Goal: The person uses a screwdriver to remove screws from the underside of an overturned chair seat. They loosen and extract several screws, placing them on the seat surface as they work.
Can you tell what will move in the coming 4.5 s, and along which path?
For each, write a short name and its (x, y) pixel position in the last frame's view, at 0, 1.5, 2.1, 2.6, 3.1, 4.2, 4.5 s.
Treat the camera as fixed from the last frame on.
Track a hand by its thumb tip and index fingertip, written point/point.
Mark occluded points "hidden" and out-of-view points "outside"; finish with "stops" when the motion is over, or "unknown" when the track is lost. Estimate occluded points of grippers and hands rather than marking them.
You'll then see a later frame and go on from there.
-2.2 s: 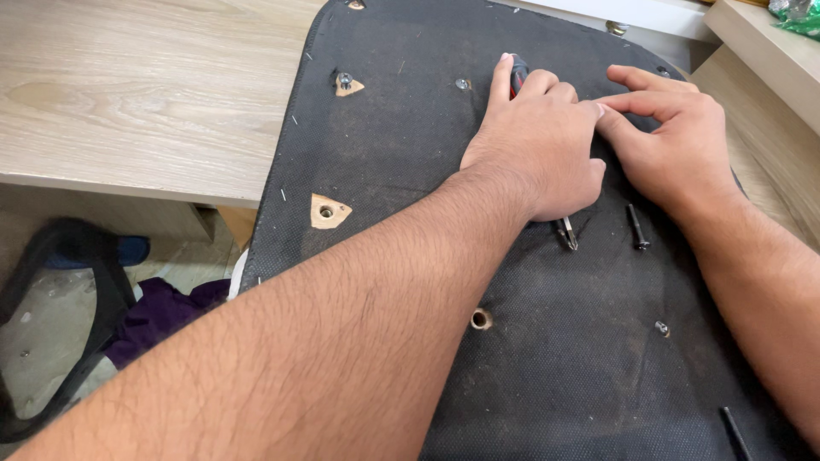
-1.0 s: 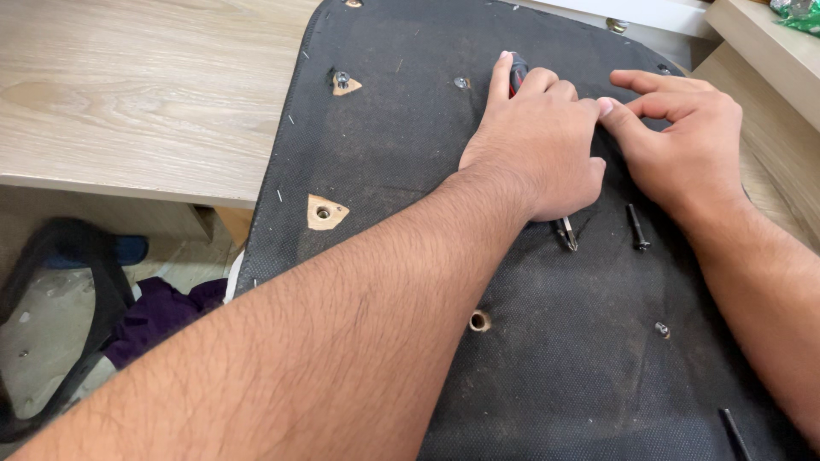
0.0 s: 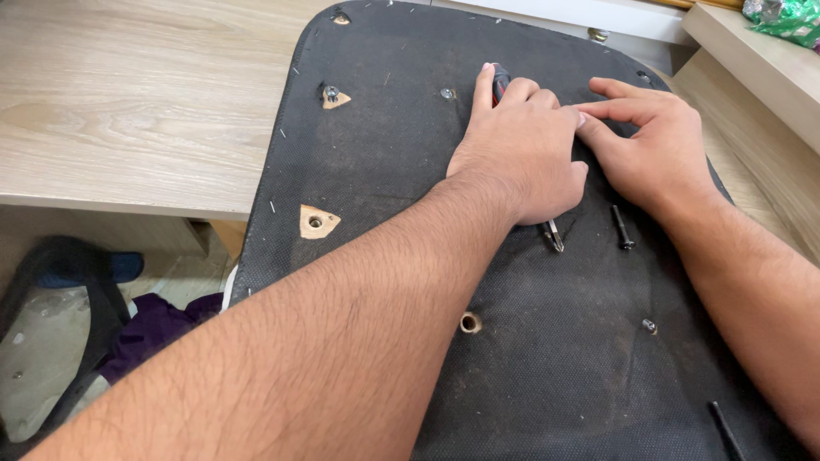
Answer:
red and black screwdriver: (502, 88) (487, 84) (514, 95) (640, 10) (719, 61) (696, 49) (647, 29)
left hand: (574, 165)/(565, 110) (545, 142)/(547, 103) (514, 115)/(477, 76) (623, 22)/(602, 13) (595, 174)/(573, 122) (598, 174)/(580, 125) (600, 177)/(580, 129)
right hand: (580, 124)/(578, 105) (579, 115)/(585, 113) (575, 121)/(568, 123) (563, 119)/(563, 102) (656, 79)/(670, 59) (637, 75)/(659, 44) (606, 64)/(612, 66)

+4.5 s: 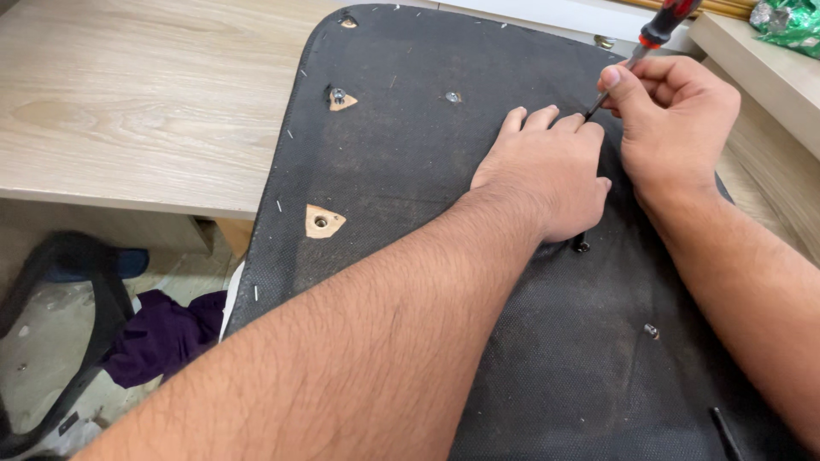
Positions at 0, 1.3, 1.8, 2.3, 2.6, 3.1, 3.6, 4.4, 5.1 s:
red and black screwdriver: (653, 35) (667, 35) (682, 45) (686, 49) (683, 50) (680, 46) (678, 40) (716, 38) (512, 43)
left hand: (604, 182)/(585, 134) (603, 182)/(585, 136) (602, 183)/(584, 137) (599, 184)/(581, 137) (600, 183)/(582, 136) (602, 183)/(583, 139) (601, 182)/(583, 137) (607, 169)/(581, 122) (540, 72)/(478, 17)
right hand: (612, 69)/(618, 71) (620, 77)/(621, 61) (629, 85)/(645, 63) (625, 79)/(645, 73) (626, 83)/(635, 74) (623, 72)/(635, 55) (625, 70)/(641, 50) (668, 65)/(668, 48) (582, 109)/(596, 107)

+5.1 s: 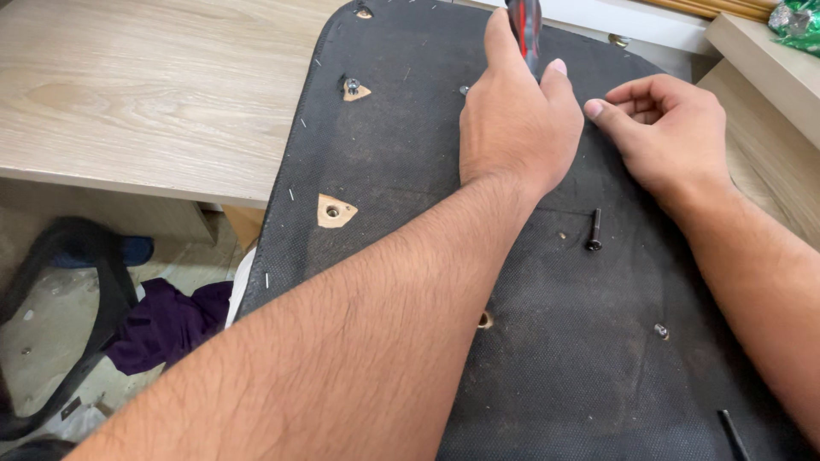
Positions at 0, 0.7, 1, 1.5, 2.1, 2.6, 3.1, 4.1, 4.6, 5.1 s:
red and black screwdriver: (527, 36) (523, 46) (531, 56) (534, 57) (535, 56) (536, 58) (536, 60) stops
left hand: (554, 66)/(492, 9) (507, 104)/(501, 53) (514, 114)/(505, 64) (515, 116)/(506, 65) (514, 113)/(509, 66) (516, 114)/(512, 66) stops
right hand: (595, 106)/(610, 104) (602, 123)/(604, 95) (596, 118)/(603, 91) (589, 112)/(606, 83) (591, 113)/(608, 83) (592, 118)/(614, 94) (584, 124)/(604, 83) (598, 113)/(614, 74) (584, 118)/(605, 74) (602, 114)/(607, 82)

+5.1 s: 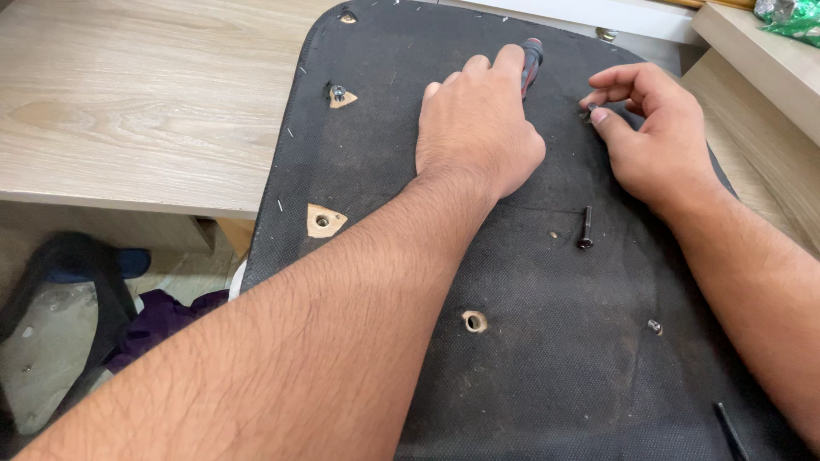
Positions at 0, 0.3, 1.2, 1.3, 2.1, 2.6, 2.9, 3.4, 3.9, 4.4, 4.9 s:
left hand: (508, 123)/(506, 71) (509, 124)/(505, 70) (510, 125)/(506, 72) (511, 126)/(505, 72) (514, 125)/(503, 80) (513, 126)/(502, 83) (509, 126)/(524, 60) (547, 149)/(547, 120) (549, 152)/(541, 118) stops
right hand: (594, 114)/(598, 83) (585, 131)/(579, 97) (580, 119)/(593, 85) (581, 116)/(597, 89) (573, 117)/(597, 73) (599, 114)/(597, 90) (599, 97)/(600, 85) (599, 98)/(610, 77) (593, 97)/(604, 76) (581, 101)/(597, 97) (590, 107)/(588, 98)

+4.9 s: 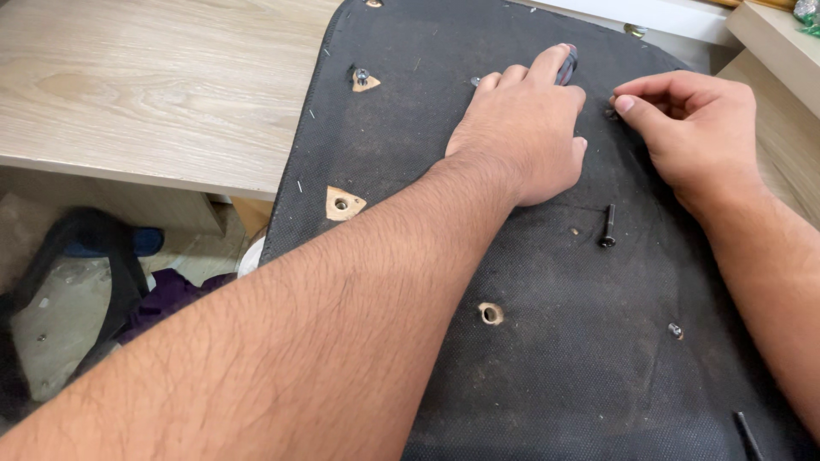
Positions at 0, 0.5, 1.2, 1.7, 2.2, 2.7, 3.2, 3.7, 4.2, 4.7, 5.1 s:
right hand: (620, 99)/(618, 89) (621, 101)/(630, 97) (620, 99)/(628, 97) (615, 104)/(628, 103) (612, 106)/(628, 111) (627, 98)/(633, 96) (629, 104)/(636, 87) (623, 109)/(628, 104) (612, 107)/(627, 110) (620, 103)/(634, 110) (626, 100)/(634, 102)

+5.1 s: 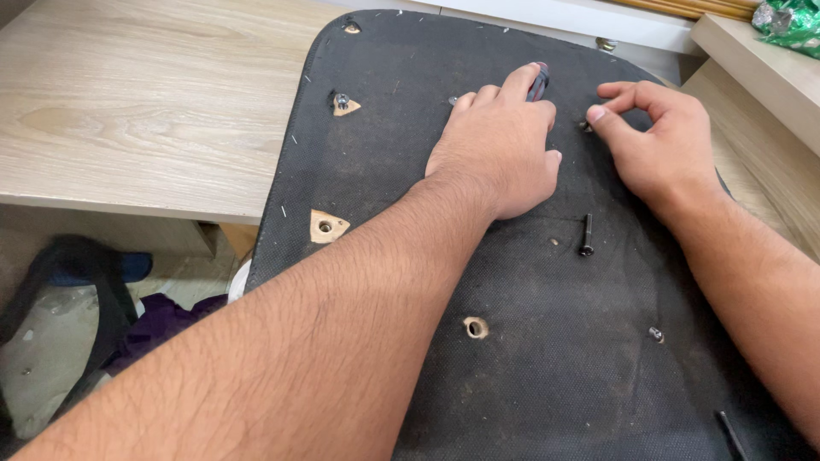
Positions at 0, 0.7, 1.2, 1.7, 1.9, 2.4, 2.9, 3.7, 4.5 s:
right hand: (595, 116)/(603, 117) (587, 120)/(596, 117) (581, 126)/(589, 119) (589, 125)/(597, 116) (593, 117)/(606, 119) (590, 120)/(606, 120) (585, 127)/(594, 117) (588, 132)/(595, 118) (594, 123)/(601, 119)

